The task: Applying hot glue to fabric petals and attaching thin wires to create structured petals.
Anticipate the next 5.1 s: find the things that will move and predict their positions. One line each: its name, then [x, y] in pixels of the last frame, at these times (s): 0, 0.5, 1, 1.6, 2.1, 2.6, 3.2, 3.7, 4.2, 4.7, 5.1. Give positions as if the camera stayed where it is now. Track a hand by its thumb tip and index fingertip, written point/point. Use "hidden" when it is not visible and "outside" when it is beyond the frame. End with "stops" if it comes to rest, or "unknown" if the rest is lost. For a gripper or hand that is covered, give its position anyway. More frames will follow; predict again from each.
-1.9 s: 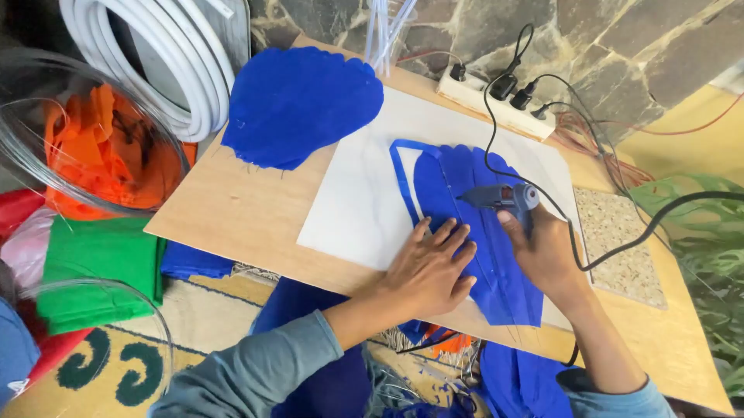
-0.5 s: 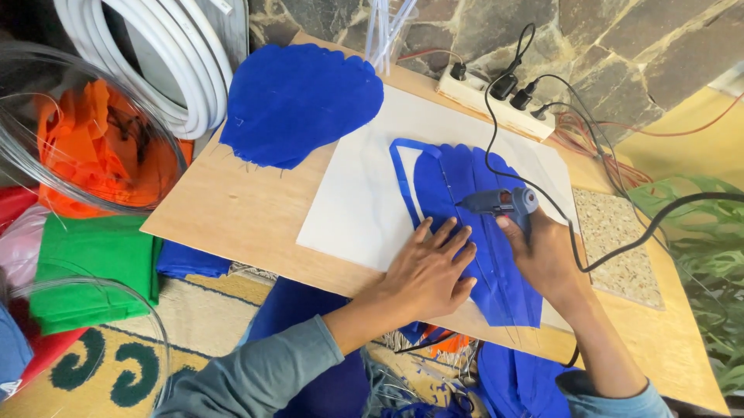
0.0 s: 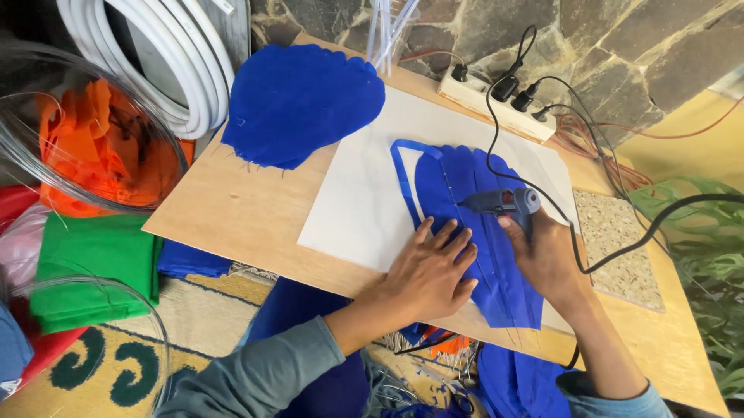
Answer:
blue hot glue gun: [509, 204] [510, 203] [510, 202] [512, 208] [515, 267] [611, 248] [616, 262] stops
narrow blue fabric strip: [399, 165] [399, 165] [399, 165] [399, 165] [399, 165] [404, 175] [426, 139] [469, 164] [497, 231] [506, 241] [500, 239]
left hand: [472, 280]/[471, 249] [473, 279]/[472, 247] [472, 279]/[472, 246] [474, 279]/[473, 247] [474, 277]/[468, 243] [411, 166]/[389, 156] [404, 171]/[406, 170] [465, 178]/[455, 178] [429, 183]/[446, 157] [430, 188]/[444, 155] [430, 187]/[437, 155]
right hand: [493, 216]/[519, 227] [496, 218]/[521, 225] [496, 217]/[522, 221] [499, 223]/[522, 234] [539, 292]/[532, 251] [625, 282]/[628, 245] [517, 308]/[519, 282] [462, 177]/[459, 174] [477, 215]/[470, 204] [504, 219]/[506, 204] [490, 235]/[483, 206]

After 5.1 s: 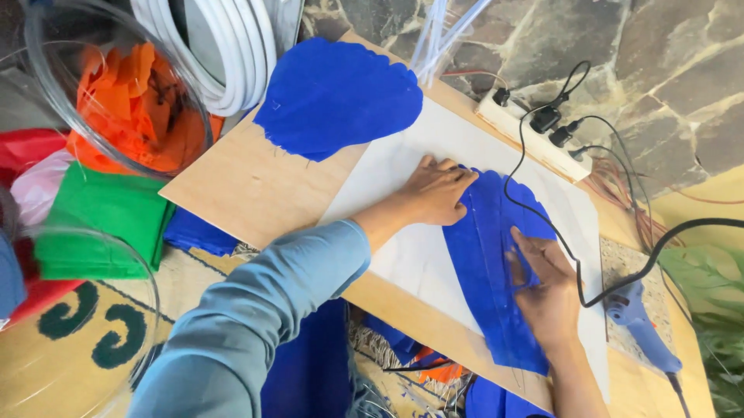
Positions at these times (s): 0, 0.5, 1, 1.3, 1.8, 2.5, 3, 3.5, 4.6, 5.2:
narrow blue fabric strip: [525, 267] [531, 287] [509, 274] [504, 269] [497, 263] [495, 266] [494, 265] [491, 267] [496, 279] [509, 281]
left hand: [459, 204]/[470, 174] [482, 233]/[468, 183] [486, 246]/[468, 182] [485, 246]/[470, 182] [470, 210]/[473, 184] [465, 212]/[469, 209] [462, 234]/[482, 221] [461, 238]/[480, 228] [481, 199]/[473, 184] [485, 229]/[474, 180]
right hand: [514, 262]/[513, 232] [499, 254]/[503, 250] [499, 249]/[501, 254] [497, 252]/[501, 256] [504, 255]/[493, 259] [506, 259]/[491, 259] [503, 260]/[491, 259] [499, 259]/[497, 263] [503, 262]/[499, 264] [514, 265]/[501, 257]

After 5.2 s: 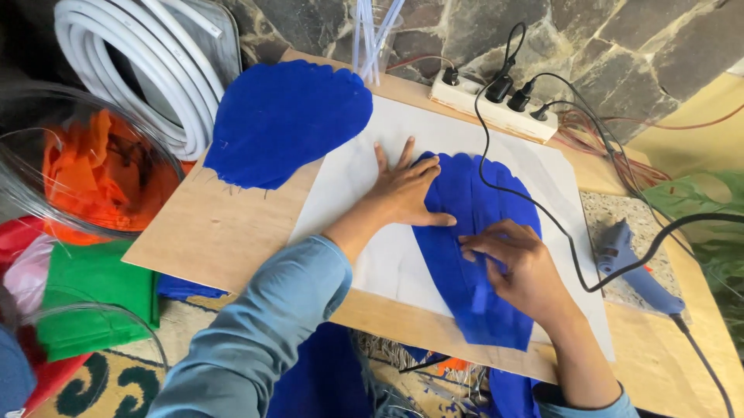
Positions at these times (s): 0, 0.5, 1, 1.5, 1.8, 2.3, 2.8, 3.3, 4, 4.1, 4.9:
narrow blue fabric strip: [481, 274] [493, 273] [470, 232] [468, 244] [464, 237] [417, 185] [414, 185] [413, 167] [377, 187] stops
left hand: [452, 220]/[435, 169] [455, 208]/[450, 186] [451, 226]/[472, 203] [451, 222]/[462, 219] [460, 214]/[448, 223] [457, 195]/[430, 225] [455, 190]/[426, 224] [440, 187]/[450, 191] [440, 215]/[449, 205] [448, 227]/[443, 209] [465, 265]/[445, 213]
right hand: [484, 256]/[467, 251] [461, 265]/[459, 260] [475, 246]/[477, 241] [506, 310]/[495, 287] [476, 337]/[486, 314] [480, 273]/[476, 268] [482, 285]/[481, 291] [556, 386]/[549, 361] [469, 348]/[472, 320] [467, 347]/[472, 322] [463, 340]/[464, 320]

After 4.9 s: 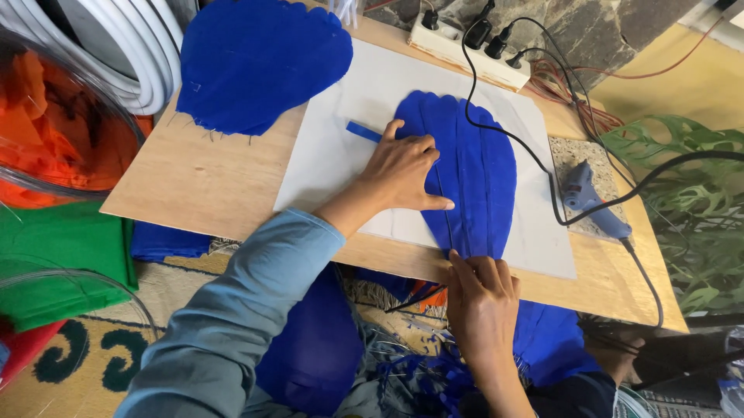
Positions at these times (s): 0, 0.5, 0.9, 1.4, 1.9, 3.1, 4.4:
blue hot glue gun: [588, 201] [596, 201] [585, 198] [580, 236] [495, 175] [484, 168] [484, 168]
left hand: [451, 207]/[430, 158] [452, 212]/[438, 156] [450, 209]/[450, 153] [448, 209]/[438, 148] [449, 210]/[432, 147] [446, 208]/[428, 148] [445, 209]/[434, 151]
right hand: [453, 271]/[454, 254] [601, 229]/[626, 199] [588, 224]/[600, 202] [568, 253]/[582, 236] [490, 197]/[512, 213] [477, 186]/[497, 205] [474, 182]/[498, 203]

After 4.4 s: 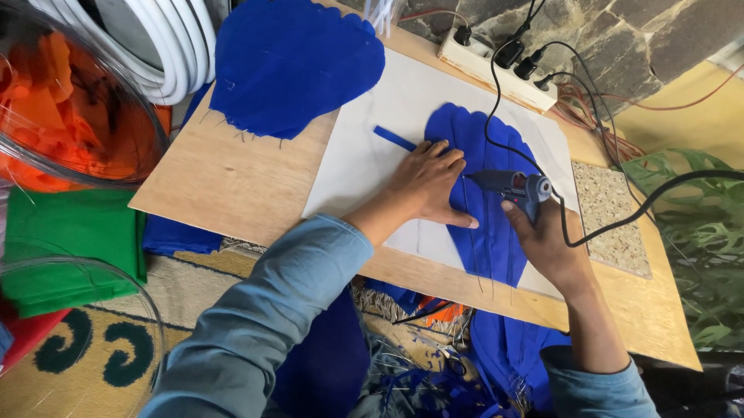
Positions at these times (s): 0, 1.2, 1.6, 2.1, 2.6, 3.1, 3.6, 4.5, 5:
blue hot glue gun: [517, 187] [525, 195] [520, 201] [521, 200] [521, 201] [521, 201] [519, 201] [526, 203] [528, 204]
right hand: [504, 199]/[525, 222] [505, 207]/[529, 231] [505, 214]/[537, 237] [496, 215]/[534, 238] [501, 214]/[537, 240] [503, 216]/[536, 240] [510, 219]/[540, 239] [514, 220]/[532, 209] [515, 222]/[536, 228]

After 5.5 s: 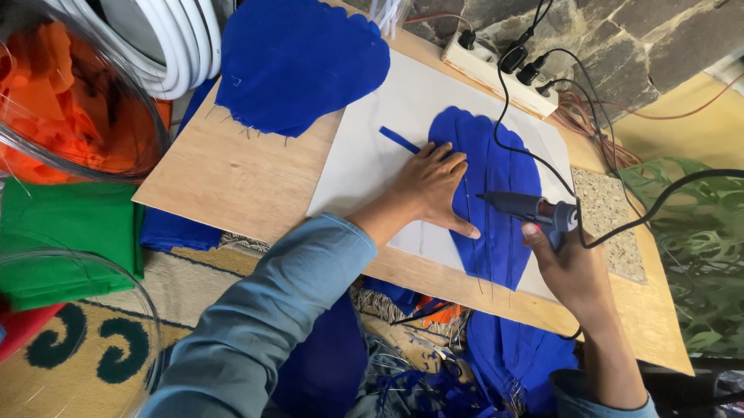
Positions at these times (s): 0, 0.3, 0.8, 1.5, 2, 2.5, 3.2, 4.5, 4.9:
blue hot glue gun: [536, 212] [530, 220] [529, 221] [532, 219] [530, 220] [532, 225] [528, 269] [620, 236] [620, 236]
narrow blue fabric strip: [400, 139] [400, 139] [400, 139] [400, 139] [400, 139] [400, 139] [400, 139] [469, 166] [482, 175]
left hand: [471, 241]/[463, 163] [471, 241]/[463, 164] [471, 241]/[463, 165] [472, 241]/[464, 164] [472, 241]/[463, 162] [472, 241]/[464, 162] [472, 239]/[463, 158] [456, 175]/[489, 135] [447, 200]/[471, 143]
right hand: [527, 228]/[539, 221] [526, 238]/[549, 269] [525, 240]/[553, 269] [526, 238]/[557, 272] [523, 240]/[553, 278] [525, 244]/[555, 280] [547, 302]/[547, 259] [459, 176]/[462, 159] [469, 181]/[480, 178]

